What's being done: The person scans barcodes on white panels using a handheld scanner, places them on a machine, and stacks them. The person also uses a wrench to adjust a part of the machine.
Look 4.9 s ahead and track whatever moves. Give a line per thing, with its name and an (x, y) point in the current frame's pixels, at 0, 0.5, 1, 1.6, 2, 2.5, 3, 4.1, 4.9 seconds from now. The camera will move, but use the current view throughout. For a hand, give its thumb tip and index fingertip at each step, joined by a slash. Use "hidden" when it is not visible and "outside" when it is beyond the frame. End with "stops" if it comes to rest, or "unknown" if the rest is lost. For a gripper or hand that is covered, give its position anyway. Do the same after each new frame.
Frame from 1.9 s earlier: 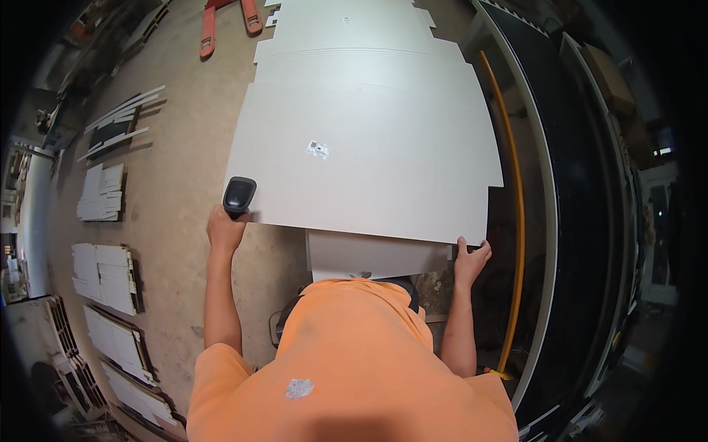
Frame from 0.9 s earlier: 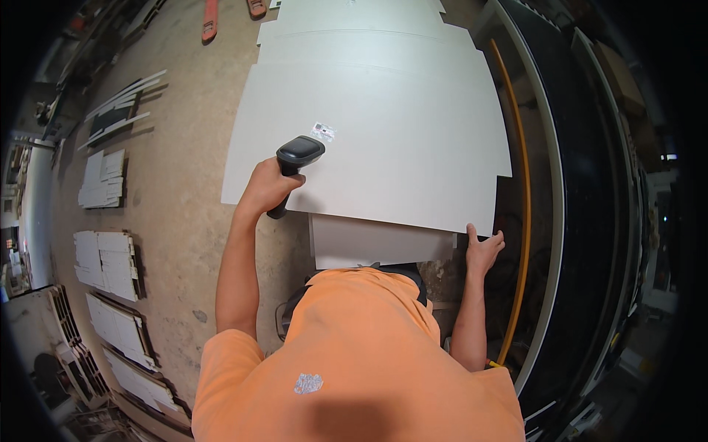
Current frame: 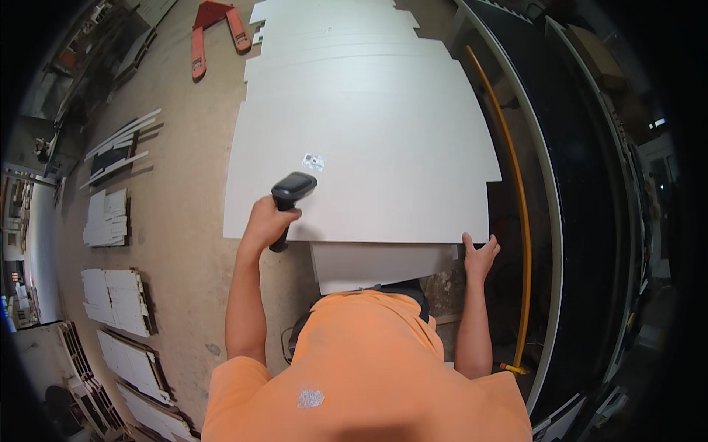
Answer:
black handheld barcode scanner: (289, 199) (354, 238) (365, 250) (337, 201) (323, 119) (385, 41) (444, 59) (378, 238) (522, 237)
large white rectangular panel: (360, 166) (357, 164) (358, 165) (386, 170) (363, 144) (395, 122) (432, 117) (451, 145) (451, 145)
yellow air blow gun: (512, 368) (512, 368) (512, 368) (512, 368) (512, 368) (512, 368) (512, 368) (512, 368) (516, 392)
left hand: (298, 214)/(289, 214) (363, 244)/(361, 248) (376, 251)/(377, 255) (358, 192)/(343, 177) (348, 99)/(336, 92) (409, 35)/(397, 44) (472, 63)/(459, 58) (389, 252)/(369, 248) (523, 250)/(514, 239)
right hand: (466, 235)/(493, 235) (472, 244)/(465, 251) (445, 264)/(445, 261) (471, 232)/(471, 216) (468, 226)/(473, 208) (490, 197)/(488, 189) (513, 199)/(512, 188) (456, 311)/(463, 305) (500, 385)/(498, 383)

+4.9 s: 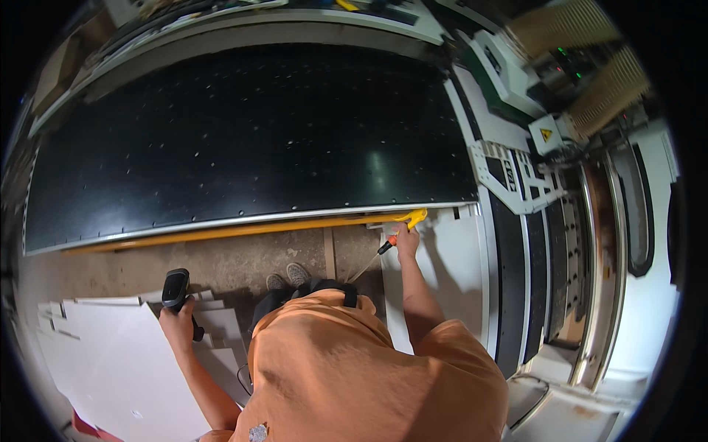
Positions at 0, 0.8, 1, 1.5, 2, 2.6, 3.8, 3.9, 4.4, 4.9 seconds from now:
black handheld barcode scanner: (178, 298) (210, 191) (211, 192) (210, 180) (203, 172) (212, 151) (210, 152) (209, 153) (207, 160) (209, 159)
yellow air blow gun: (409, 223) (412, 240) (359, 241) (492, 204) (475, 170) (316, 151) (198, 253) (208, 240) (439, 148) (488, 155)
left hand: (190, 298)/(185, 301) (214, 187)/(216, 188) (216, 187)/(217, 189) (212, 173)/(214, 180) (204, 165)/(206, 171) (217, 144)/(220, 146) (208, 145)/(223, 155) (208, 145)/(222, 156) (211, 154)/(217, 165) (213, 148)/(216, 159)
right hand: (401, 225)/(400, 224) (406, 249)/(392, 262) (364, 244)/(349, 258) (479, 209)/(464, 208) (452, 184)/(455, 188) (348, 165)/(332, 186) (299, 218)/(299, 242) (306, 213)/(303, 237) (439, 167)/(424, 176) (476, 167)/(459, 174)

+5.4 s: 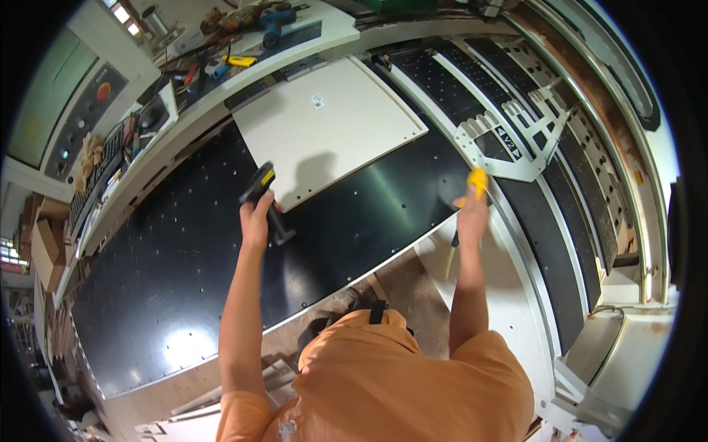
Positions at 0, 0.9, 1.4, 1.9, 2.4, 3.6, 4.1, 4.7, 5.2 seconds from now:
black handheld barcode scanner: (264, 199) (278, 245) (205, 273) (165, 294) hidden hidden (157, 301) (165, 311) outside
yellow air blow gun: (476, 185) (365, 284) stops
square white grooved panel: (324, 127) (324, 127) (224, 256) (191, 282) (191, 282) (191, 282) (191, 282) (182, 291) (146, 311)
left hand: (270, 193)/(275, 198) (288, 244)/(291, 247) (218, 268)/(217, 280) (177, 289)/(174, 301) (128, 146)/(120, 148) (133, 142)/(124, 144) (128, 234)/(121, 244) (176, 309)/(176, 315) outside
right hand: (471, 188)/(465, 193) (424, 156)/(430, 138) (299, 276)/(285, 250) (151, 153)/(146, 136) (157, 122)/(153, 108) (154, 124)/(152, 112) (188, 191)/(176, 173) (253, 326)/(224, 302) (203, 332)/(177, 312)

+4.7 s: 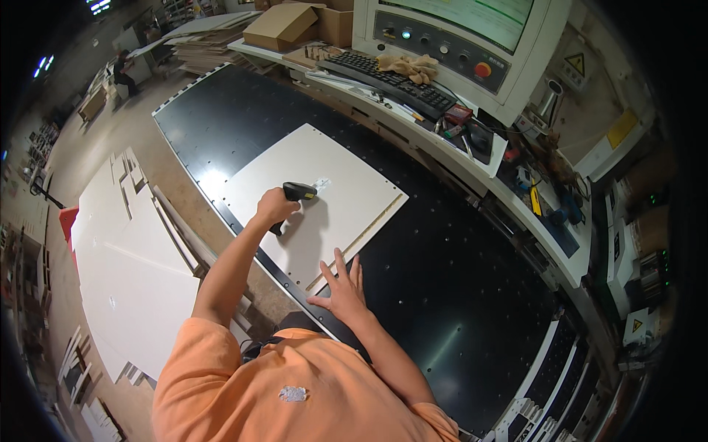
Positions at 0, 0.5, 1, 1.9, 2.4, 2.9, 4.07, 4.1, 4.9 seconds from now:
black handheld barcode scanner: (293, 200) (164, 358) (160, 378) (134, 374) (181, 340) (311, 394) (269, 285) (276, 283) (399, 275)
large white rectangular panel: (144, 304) (144, 304) (144, 304) (152, 364) (195, 367) (315, 417) (410, 330) (417, 329) (522, 309)
square white grooved panel: (313, 208) (272, 165) (264, 141) stops
left hand: (295, 208)/(285, 207) (170, 354)/(171, 362) (161, 374)/(170, 379) (143, 369)/(151, 372) (198, 346)/(202, 339) (313, 402)/(311, 399) (274, 286)/(273, 286) (281, 284)/(279, 284) (398, 274)/(391, 276)
right hand: (310, 299)/(324, 263) (279, 241)/(289, 207) (258, 251)/(266, 229) (309, 351)/(314, 348) outside/(425, 440) outside (350, 359)/(388, 343) (357, 357)/(395, 340) (458, 350)/(493, 338)

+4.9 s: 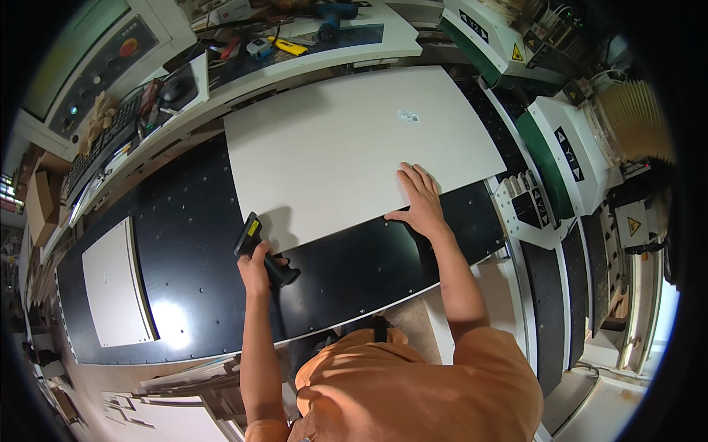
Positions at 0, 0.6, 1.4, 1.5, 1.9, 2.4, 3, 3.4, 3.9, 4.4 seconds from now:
black handheld barcode scanner: (260, 248) (271, 239) (168, 317) (166, 318) (193, 363) outside outside outside outside outside
large white rectangular panel: (360, 149) (306, 169) (139, 393) (136, 429) (136, 429) (136, 429) hidden hidden hidden hidden
square white grooved panel: (116, 285) (116, 285) (117, 296) (118, 297) (138, 326) (215, 380) outside outside outside outside
left hand: (265, 242)/(266, 246) (283, 237)/(284, 238) (177, 323)/(173, 329) (175, 323)/(172, 329) (203, 375)/(195, 372) outside/(270, 434) outside outside outside outside
right hand: (389, 216)/(402, 173) (405, 210)/(414, 169) (346, 222)/(353, 202) (327, 237)/(331, 218) (248, 289)/(240, 266) (221, 322)/(219, 295) outside outside outside outside

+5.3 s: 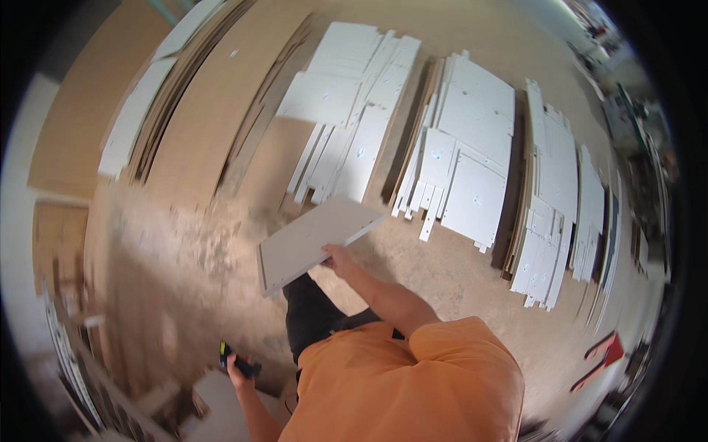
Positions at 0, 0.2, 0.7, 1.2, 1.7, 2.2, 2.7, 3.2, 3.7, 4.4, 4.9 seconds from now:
black handheld barcode scanner: (236, 361) (199, 303) (181, 272) (259, 231) (405, 277) (493, 374) outside outside outside outside outside
square white grooved panel: (315, 241) (296, 204) (294, 160) (294, 160) (294, 160) hidden hidden hidden hidden hidden hidden
left hand: (232, 354)/(234, 352) (206, 301)/(209, 300) (184, 273)/(184, 277) (259, 243)/(253, 238) (401, 288)/(401, 272) (487, 379)/(491, 370) outside outside outside outside outside
right hand: (323, 247)/(322, 246) (292, 214)/(294, 214) (266, 202)/(266, 204) (321, 282)/(323, 281) (423, 402)/(422, 396) (409, 441)/(408, 438) outside outside outside outside outside

